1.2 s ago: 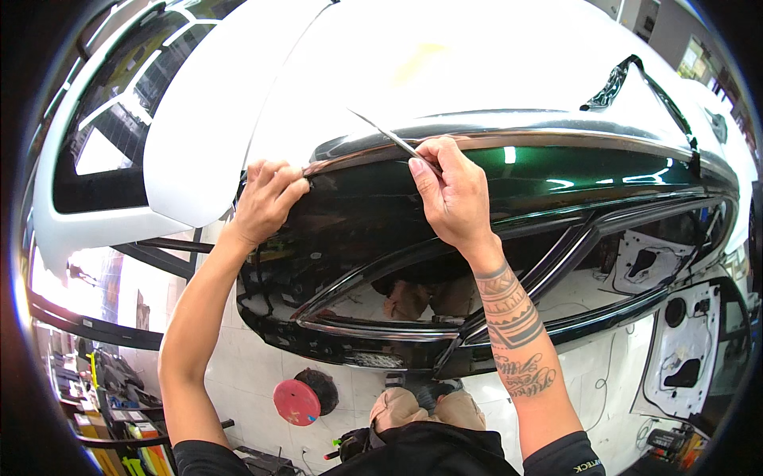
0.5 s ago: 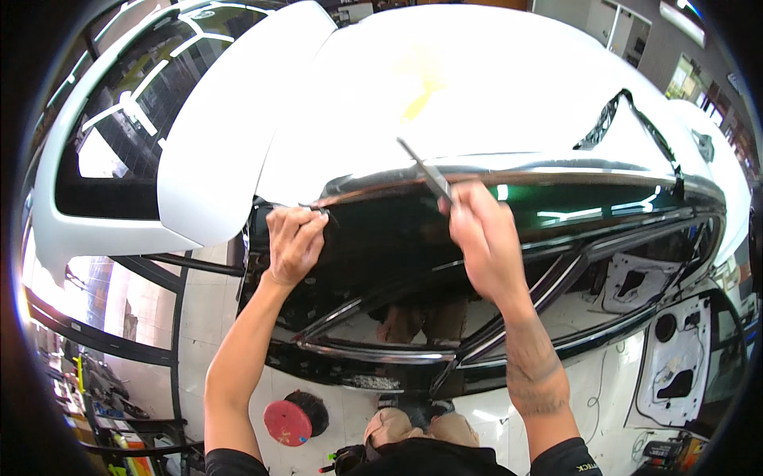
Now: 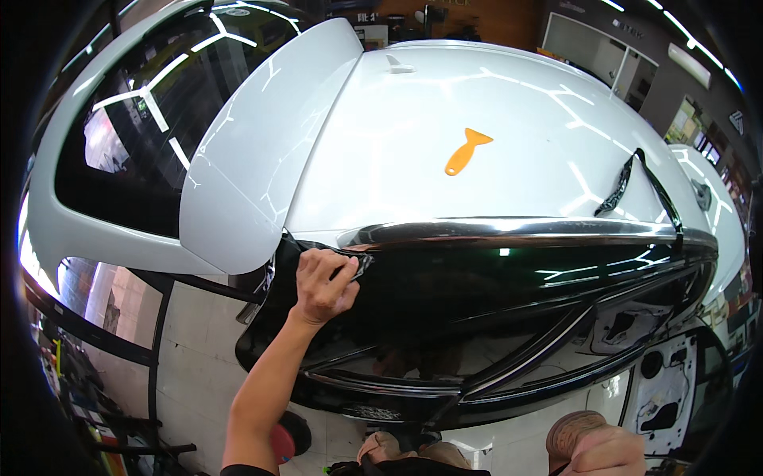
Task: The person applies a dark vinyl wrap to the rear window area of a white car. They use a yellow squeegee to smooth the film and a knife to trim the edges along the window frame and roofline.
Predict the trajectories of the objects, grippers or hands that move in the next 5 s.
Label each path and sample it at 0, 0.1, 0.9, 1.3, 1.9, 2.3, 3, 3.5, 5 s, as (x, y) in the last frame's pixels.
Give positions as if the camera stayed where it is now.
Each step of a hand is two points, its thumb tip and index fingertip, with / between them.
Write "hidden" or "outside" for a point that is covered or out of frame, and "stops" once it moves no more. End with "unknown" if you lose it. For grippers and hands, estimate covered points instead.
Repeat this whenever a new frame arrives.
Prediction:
slim metal utility knife: hidden hidden hidden (413, 310) (362, 288) (347, 277) (341, 274) (332, 274) hidden
left hand: (347, 277)/(352, 265) (349, 278)/(353, 266) (360, 284)/(363, 261) (362, 261)/(371, 252) (355, 238)/(348, 235) (357, 228)/(344, 225) (340, 245)/(347, 246) (335, 251)/(342, 254) (333, 259)/(333, 231)
right hand: outside outside (464, 469)/(443, 464) (416, 335)/(408, 326) (354, 312)/(351, 308) (336, 302)/(336, 298) (326, 297)/(333, 293) (315, 296)/(314, 299) outside

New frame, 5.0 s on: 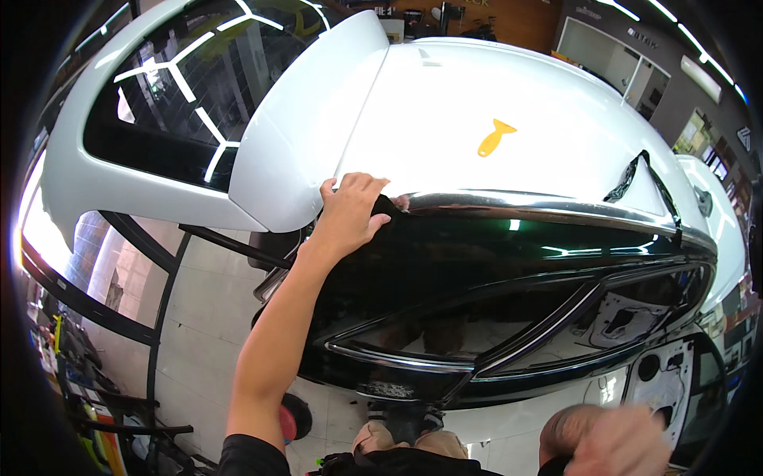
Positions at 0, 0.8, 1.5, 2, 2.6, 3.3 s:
yellow plastic squeegee: (495, 137) (497, 122) (480, 186) (425, 250) (407, 252) (373, 238)
left hand: (382, 218)/(385, 192) (392, 228)/(392, 224) (393, 227)/(395, 221) (387, 226)/(396, 213) (385, 215)/(385, 183) (390, 196)/(395, 180)
right hand: outside/(557, 473) (498, 142)/(507, 128) (508, 207)/(497, 188) (429, 259)/(421, 237) (413, 247)/(408, 224) (392, 227)/(392, 217)

